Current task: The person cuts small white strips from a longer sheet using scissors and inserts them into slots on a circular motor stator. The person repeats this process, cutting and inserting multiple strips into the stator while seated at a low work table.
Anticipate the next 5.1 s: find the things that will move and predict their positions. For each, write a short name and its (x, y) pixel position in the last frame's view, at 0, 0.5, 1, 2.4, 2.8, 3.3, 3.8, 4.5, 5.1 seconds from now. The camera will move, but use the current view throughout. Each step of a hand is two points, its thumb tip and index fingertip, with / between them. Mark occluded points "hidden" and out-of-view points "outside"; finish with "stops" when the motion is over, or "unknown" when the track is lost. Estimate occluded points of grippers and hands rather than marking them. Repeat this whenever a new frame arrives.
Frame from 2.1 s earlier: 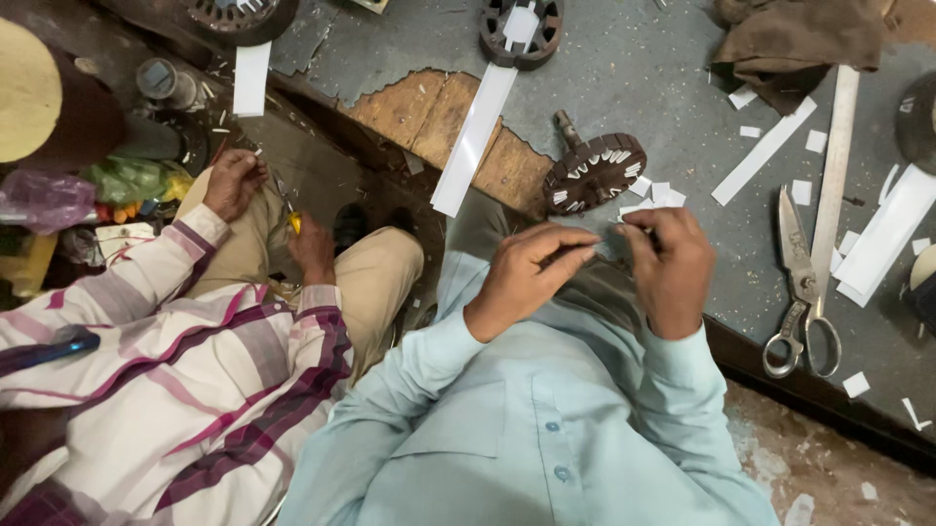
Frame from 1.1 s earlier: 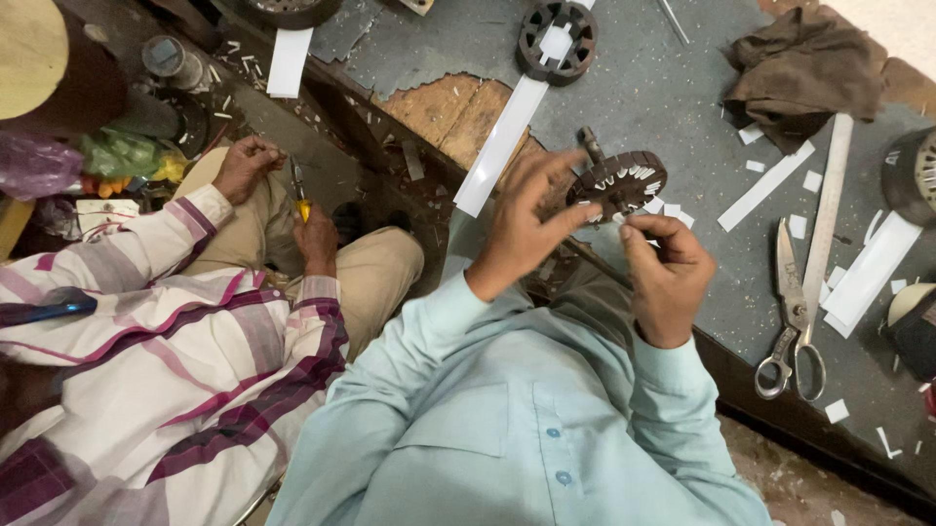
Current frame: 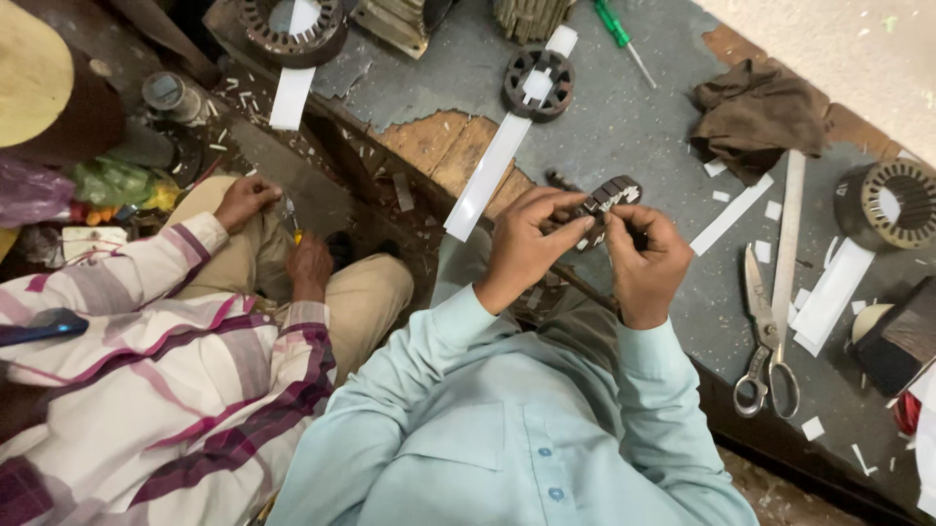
small white insulation piece: hidden hidden hidden (602, 271) (586, 276) (583, 246) (599, 213) (603, 203) (611, 206)
left hand: (586, 221)/(583, 193) (591, 225)/(592, 191) (590, 224)/(594, 188) (590, 280)/(590, 259) (577, 272)/(586, 259) (570, 261)/(572, 229) (579, 232)/(584, 197) (586, 229)/(590, 197) (589, 224)/(594, 190)
right hand: (610, 215)/(616, 209) (615, 206)/(625, 200) (603, 218)/(613, 206) (613, 282)/(612, 271) (599, 280)/(599, 271) (598, 257)/(598, 246) (595, 215)/(610, 202) (612, 218)/(612, 205) (611, 215)/(619, 200)

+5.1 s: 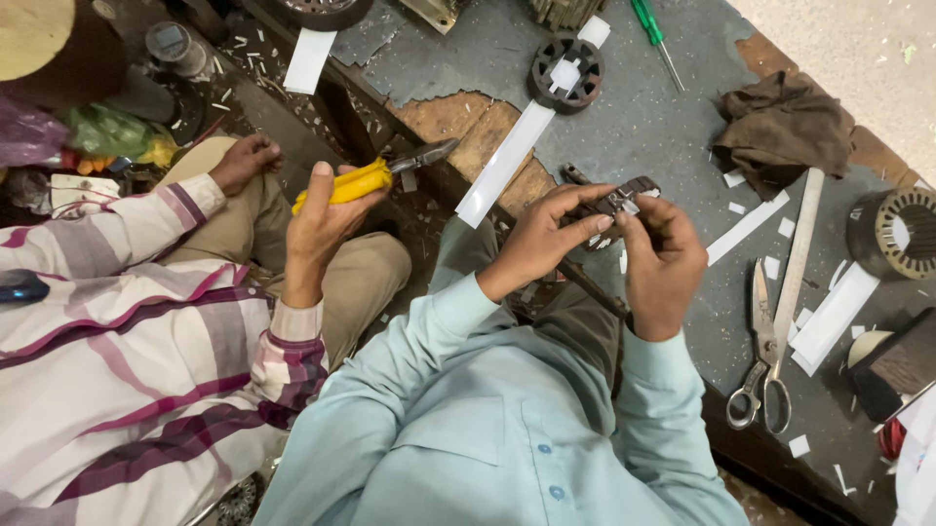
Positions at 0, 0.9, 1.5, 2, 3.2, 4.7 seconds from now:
small white insulation piece: hidden hidden hidden (676, 252) (615, 245) hidden
left hand: (604, 223)/(612, 190) (605, 225)/(612, 190) (586, 242)/(591, 225) (595, 246)/(603, 231) (604, 253)/(616, 230) (592, 232)/(601, 200)
right hand: (628, 217)/(638, 202) (649, 198)/(645, 186) (633, 268)/(639, 248) (687, 260)/(692, 247) (626, 257)/(629, 247) (613, 218)/(624, 215)

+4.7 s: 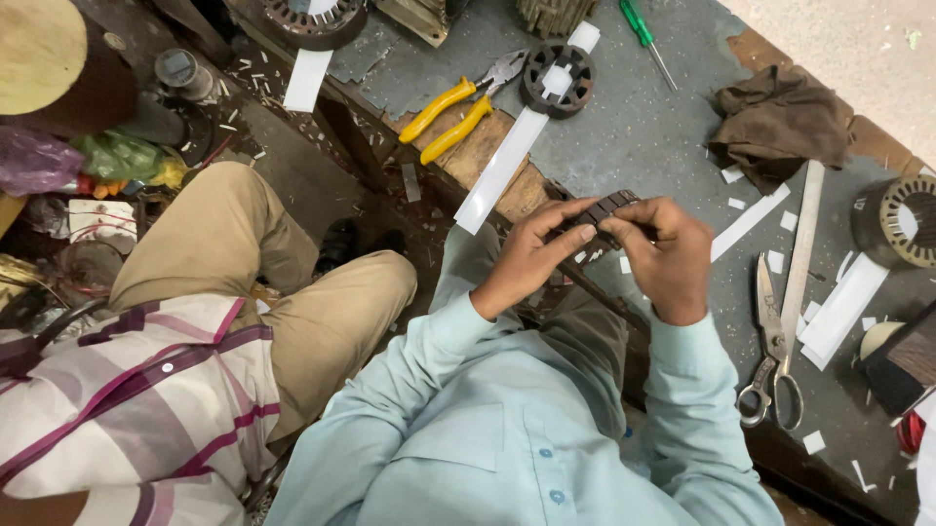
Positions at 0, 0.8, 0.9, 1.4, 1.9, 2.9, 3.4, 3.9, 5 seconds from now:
small white insulation piece: hidden hidden hidden (627, 265) (618, 275) (619, 210) hidden hidden hidden
left hand: (589, 233)/(597, 202) (578, 236)/(582, 196) (560, 232)/(558, 196) (583, 266)/(588, 240) (610, 277)/(611, 263) (607, 229)/(603, 191) (603, 231)/(602, 196) (586, 254)/(571, 199) (608, 279)/(615, 267)
right hand: (610, 220)/(620, 216) (642, 223)/(646, 220) (658, 238)/(660, 236) (630, 269)/(629, 256) (626, 284)/(624, 273) (627, 216)/(632, 210) (615, 208)/(631, 187) (691, 227)/(696, 211) (627, 288)/(627, 278)

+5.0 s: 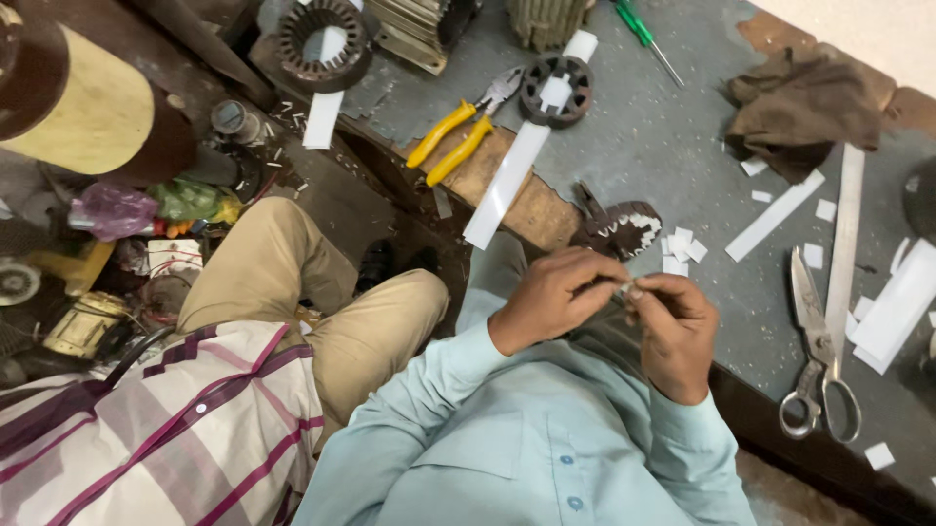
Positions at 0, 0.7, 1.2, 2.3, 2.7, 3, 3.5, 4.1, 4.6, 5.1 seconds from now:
dark slotted stator with shaft: (617, 232) (621, 234) (633, 219) (625, 232) (618, 235) (627, 231) stops
small white insulation piece: (626, 286) (716, 304) (626, 226) hidden hidden hidden hidden hidden hidden hidden
small white insulation piece: hidden hidden hidden hidden (677, 274) (879, 400) (626, 283) (614, 284) (628, 237) (625, 235)
left hand: (617, 286)/(622, 273) (599, 247)/(593, 207) (612, 236)/(619, 204) (588, 254)/(577, 223) (589, 259)/(574, 228) (598, 253)/(591, 218) (619, 293)/(624, 265) (604, 276)/(608, 268) (602, 251)/(601, 218) (608, 246)/(613, 213)
right hand: (644, 294)/(643, 283) (732, 319)/(736, 303) (631, 233)/(639, 227) (681, 277)/(689, 258) (675, 279)/(683, 268) (897, 392)/(893, 392) (639, 295)/(638, 282) (621, 295)/(624, 279) (637, 248)/(643, 241) (627, 238)/(638, 227)

